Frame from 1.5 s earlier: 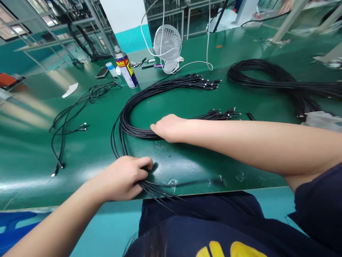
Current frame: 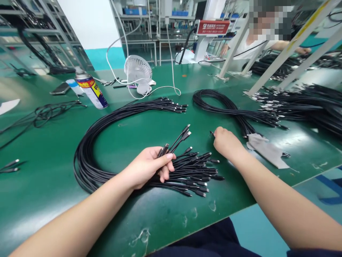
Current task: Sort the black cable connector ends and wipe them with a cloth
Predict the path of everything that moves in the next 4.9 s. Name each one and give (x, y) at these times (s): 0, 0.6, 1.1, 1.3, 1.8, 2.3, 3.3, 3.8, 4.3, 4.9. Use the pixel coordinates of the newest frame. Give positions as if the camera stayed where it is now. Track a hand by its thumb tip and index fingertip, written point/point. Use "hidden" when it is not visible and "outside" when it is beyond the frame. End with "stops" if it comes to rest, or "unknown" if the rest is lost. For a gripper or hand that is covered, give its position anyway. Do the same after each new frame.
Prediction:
small bunch of black USB cables: (164, 152) (162, 146) (161, 149) (162, 151) (163, 154) (170, 149) hidden hidden (162, 145) (161, 146)
slim black pointed tool: (213, 135) (182, 130) (179, 140) (177, 142) (179, 139) (192, 130) hidden hidden (177, 134) (178, 136)
left hand: (180, 156)/(173, 161) (176, 148)/(174, 153) (171, 149)/(166, 135) (171, 151)/(158, 129) (176, 157)/(171, 142) (175, 148)/(179, 162) unknown
right hand: (208, 133)/(211, 133) (169, 115)/(169, 128) (161, 130)/(162, 141) (158, 132)/(159, 145) (157, 142)/(163, 147) (169, 132)/(173, 136) unknown

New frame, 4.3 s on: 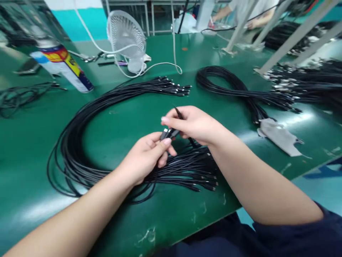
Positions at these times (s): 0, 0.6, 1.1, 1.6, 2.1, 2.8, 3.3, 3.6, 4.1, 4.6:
small bunch of black USB cables: (165, 137) (163, 138) (162, 139) (164, 143) (163, 143) (164, 144) (169, 147) (167, 150) (169, 153) (161, 142)
slim black pointed tool: (183, 123) (185, 125) (187, 122) (184, 126) (185, 127) (184, 127) (190, 127) (187, 126) (193, 124) (184, 128)
left hand: (183, 138)/(175, 143) (174, 138)/(180, 143) (170, 133)/(175, 144) (182, 144)/(181, 151) (179, 139)/(185, 148) (178, 143)/(177, 153) (184, 152)/(179, 152) (190, 166)/(182, 148) (178, 145)/(178, 156) (183, 150)/(174, 153)
right hand: (153, 116)/(166, 124) (160, 128)/(172, 131) (162, 127)/(167, 128) (160, 133)/(162, 135) (159, 134)/(166, 138) (163, 132)/(163, 136) (170, 135)/(175, 139) (163, 137)/(172, 138) (166, 138)/(173, 138) (166, 138)/(164, 132)

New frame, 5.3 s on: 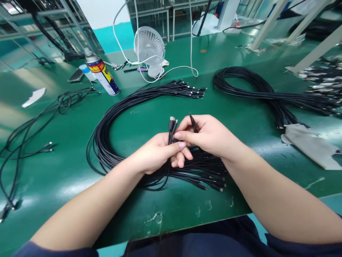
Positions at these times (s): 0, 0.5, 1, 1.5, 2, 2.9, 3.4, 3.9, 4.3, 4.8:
small bunch of black USB cables: (172, 138) (188, 128) (174, 138) (172, 137) stops
slim black pointed tool: (195, 127) (212, 115) (200, 120) (197, 127) (197, 119) (188, 132) hidden hidden hidden hidden
left hand: (199, 146)/(192, 155) (208, 130)/(207, 137) (194, 140)/(194, 143) (191, 138)/(193, 143) (183, 132)/(191, 135) (187, 137)/(181, 140) (190, 137)/(181, 142) (190, 137)/(180, 142) (191, 137)/(183, 143) (191, 137)/(184, 142)
right hand: (174, 137)/(180, 136) (194, 125)/(198, 125) (181, 129)/(184, 129) (180, 130)/(188, 136) (191, 122)/(191, 125) (190, 132)/(186, 136) (188, 132)/(186, 134) (190, 133)/(186, 133) (195, 132)/(186, 134) (191, 133)/(186, 135)

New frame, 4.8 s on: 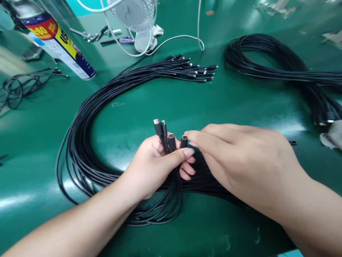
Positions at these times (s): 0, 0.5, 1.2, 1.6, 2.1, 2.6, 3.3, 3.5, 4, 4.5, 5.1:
small bunch of black USB cables: (168, 148) (167, 148) (163, 144) stops
slim black pointed tool: hidden hidden (210, 142) (195, 136) (193, 138) (194, 138) (194, 137) (194, 136) (194, 137) (206, 141) (218, 138)
left hand: (202, 150)/(191, 157) (205, 151)/(190, 156) (191, 139)/(190, 156) (190, 139)/(196, 145) (194, 142)/(196, 158) (195, 143)/(195, 150) (194, 141)/(193, 154) (193, 141)/(194, 150) (192, 141)/(195, 150) (187, 138)/(193, 146) (191, 140)/(197, 144)
right hand: (202, 143)/(191, 141) (201, 142)/(191, 140) (196, 138)/(185, 142) (202, 136)/(189, 138) (202, 141)/(193, 136) (205, 140)/(189, 132) (204, 139)/(191, 141) (204, 138)/(192, 142) (203, 139)/(192, 143) (199, 141)/(189, 143) (203, 138)/(193, 144)

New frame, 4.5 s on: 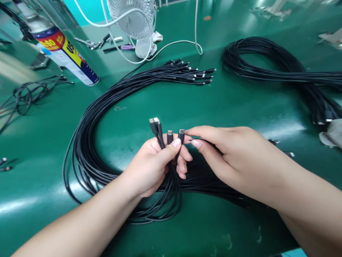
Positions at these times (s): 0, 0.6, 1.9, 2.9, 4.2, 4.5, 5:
small bunch of black USB cables: (163, 145) (165, 145) (177, 148) (168, 141) stops
slim black pointed tool: (206, 142) (217, 139) (217, 137) (189, 137) hidden hidden hidden
left hand: (187, 139)/(192, 147) (191, 141)/(196, 145) (202, 155)/(202, 159) (184, 140)/(186, 151) (186, 140)/(188, 148) (186, 140)/(189, 146) (184, 140)/(188, 149)
right hand: (199, 142)/(189, 145) (202, 139)/(193, 145) (190, 138)/(194, 149) (195, 139)/(186, 139) (205, 141)/(188, 134) stops

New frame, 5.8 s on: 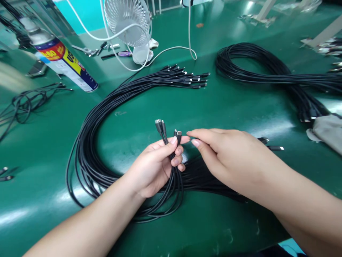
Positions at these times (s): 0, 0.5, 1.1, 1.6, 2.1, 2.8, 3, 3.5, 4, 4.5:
slim black pointed tool: (194, 139) (206, 143) (200, 128) hidden hidden hidden hidden hidden hidden hidden
left hand: (178, 137)/(190, 138) (178, 138)/(189, 139) (188, 142)/(185, 144) (196, 149)/(184, 147) (195, 149)/(182, 147) (194, 149)/(182, 147) (193, 150)/(181, 147) (191, 148)/(183, 147) (191, 145)/(185, 145) (191, 145)/(185, 145)
right hand: (198, 143)/(187, 140) (193, 141)/(181, 142) (197, 130)/(188, 135) (198, 144)/(187, 139) (198, 143)/(187, 139) (201, 144)/(186, 136) (202, 142)/(185, 135) (203, 143)/(185, 134) (202, 141)/(185, 134) (200, 141)/(184, 134)

